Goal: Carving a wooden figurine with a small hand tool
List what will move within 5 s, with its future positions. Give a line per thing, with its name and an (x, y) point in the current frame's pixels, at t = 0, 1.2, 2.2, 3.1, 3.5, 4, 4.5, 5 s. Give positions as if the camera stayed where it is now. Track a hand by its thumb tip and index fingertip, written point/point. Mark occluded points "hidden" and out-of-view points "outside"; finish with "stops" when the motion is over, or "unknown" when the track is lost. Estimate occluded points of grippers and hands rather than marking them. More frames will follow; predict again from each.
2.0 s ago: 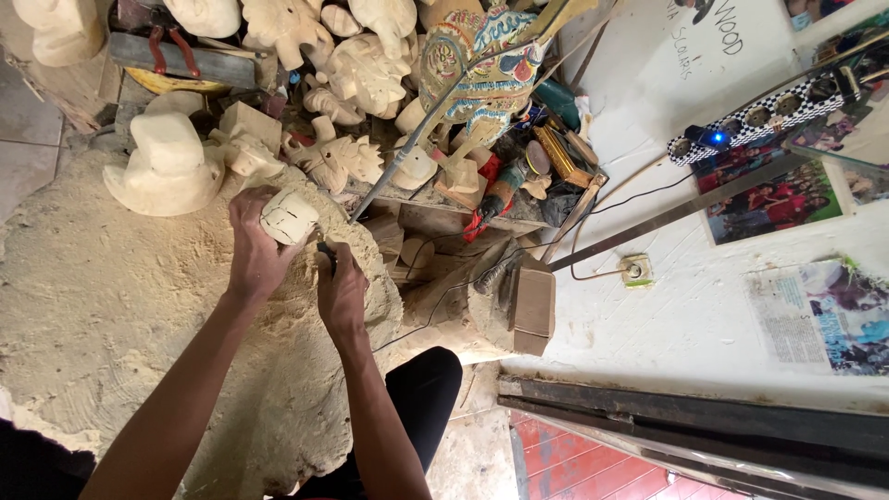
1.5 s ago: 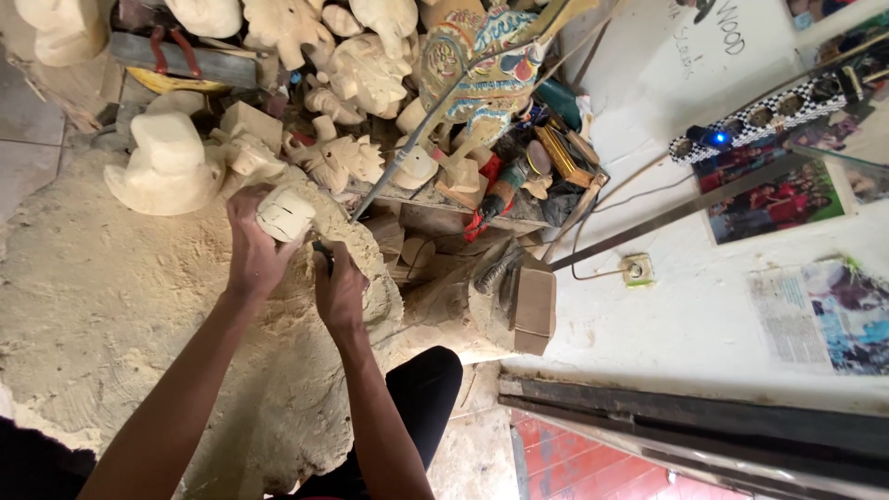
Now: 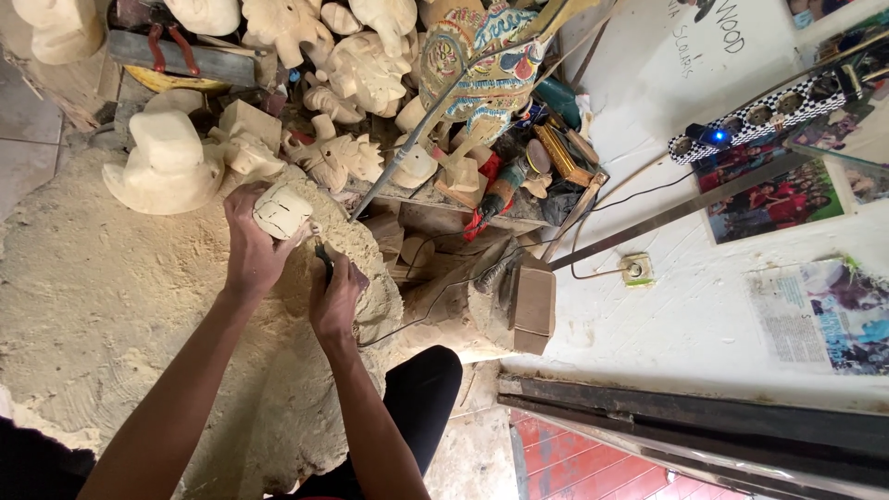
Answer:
left hand: (309, 227)/(262, 193) (306, 225)/(258, 189) (304, 227)/(257, 191) (304, 227)/(259, 190) (304, 216)/(256, 178) (305, 218)/(256, 180) (302, 192)/(260, 156) (308, 189)/(270, 158)

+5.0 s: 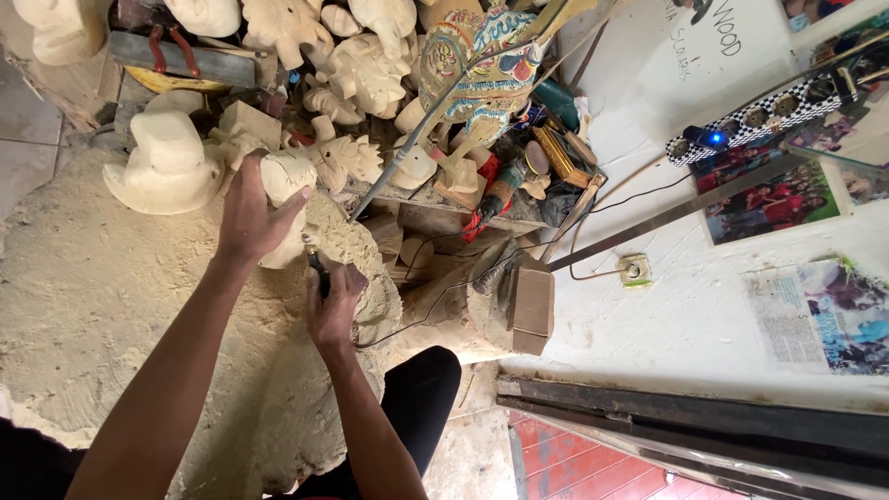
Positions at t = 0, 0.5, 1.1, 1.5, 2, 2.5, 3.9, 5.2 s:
pale wooden figurine with flat base: (286, 207) (286, 208) (279, 205) (280, 206) (280, 207) (283, 207) (277, 209) (285, 233)
black corded rotary carving tool: (320, 268) (320, 269) (323, 266) (324, 265) (321, 267) (319, 269) (323, 266) (342, 262)
left hand: (308, 191)/(270, 160) (308, 195)/(270, 160) (299, 185)/(258, 149) (299, 183)/(257, 148) (301, 182)/(258, 148) (303, 188)/(263, 153) (294, 191)/(255, 154) (302, 244)/(268, 195)
right hand: (315, 271)/(316, 262) (315, 271)/(316, 259) (316, 268)/(320, 257) (316, 267)/(320, 258) (316, 270)/(321, 259) (313, 272)/(315, 265) (313, 268)/(318, 256) (334, 260)/(337, 250)

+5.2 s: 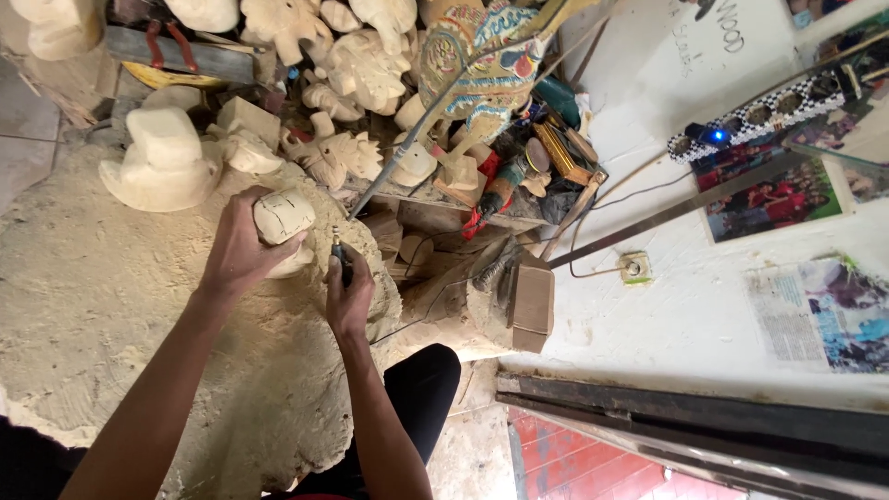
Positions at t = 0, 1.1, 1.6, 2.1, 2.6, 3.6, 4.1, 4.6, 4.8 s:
pale wooden figurine with flat base: (283, 231) (281, 210) (276, 217) stops
black corded rotary carving tool: (342, 260) (343, 257) (338, 257) (325, 264) stops
left hand: (300, 242)/(266, 191) (286, 237)/(271, 187) (272, 241)/(256, 194) (259, 261)/(238, 200) (270, 271)/(236, 201) (298, 256)/(264, 183) stops
right hand: (334, 257)/(337, 248) (334, 260)/(341, 245) (331, 260)/(337, 243) (316, 263)/(321, 253) (318, 266)/(322, 250) (311, 265)/(314, 264) (311, 266)/(312, 268) (309, 265)/(313, 264) (311, 261)/(314, 254)

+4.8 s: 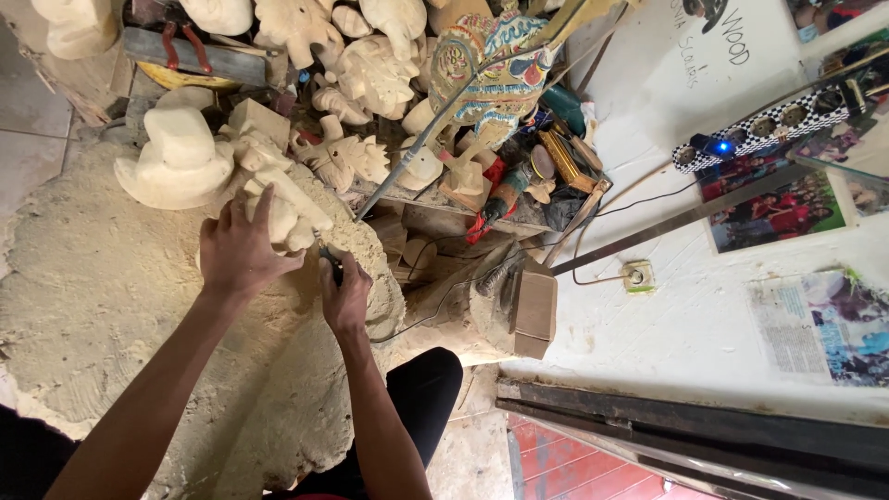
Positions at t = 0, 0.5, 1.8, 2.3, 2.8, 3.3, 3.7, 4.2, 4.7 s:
left hand: (305, 252)/(269, 185) (302, 261)/(278, 193) (296, 250)/(269, 184) (305, 258)/(276, 191) (304, 256)/(275, 189) (306, 259)/(272, 186) (306, 254)/(269, 172) (306, 253)/(287, 162) (306, 263)/(303, 162)
right hand: (317, 260)/(320, 254) (330, 255)/(335, 247) (315, 267)/(318, 259) (330, 256)/(338, 245) (325, 259)/(327, 249) (315, 265)/(321, 253) stops

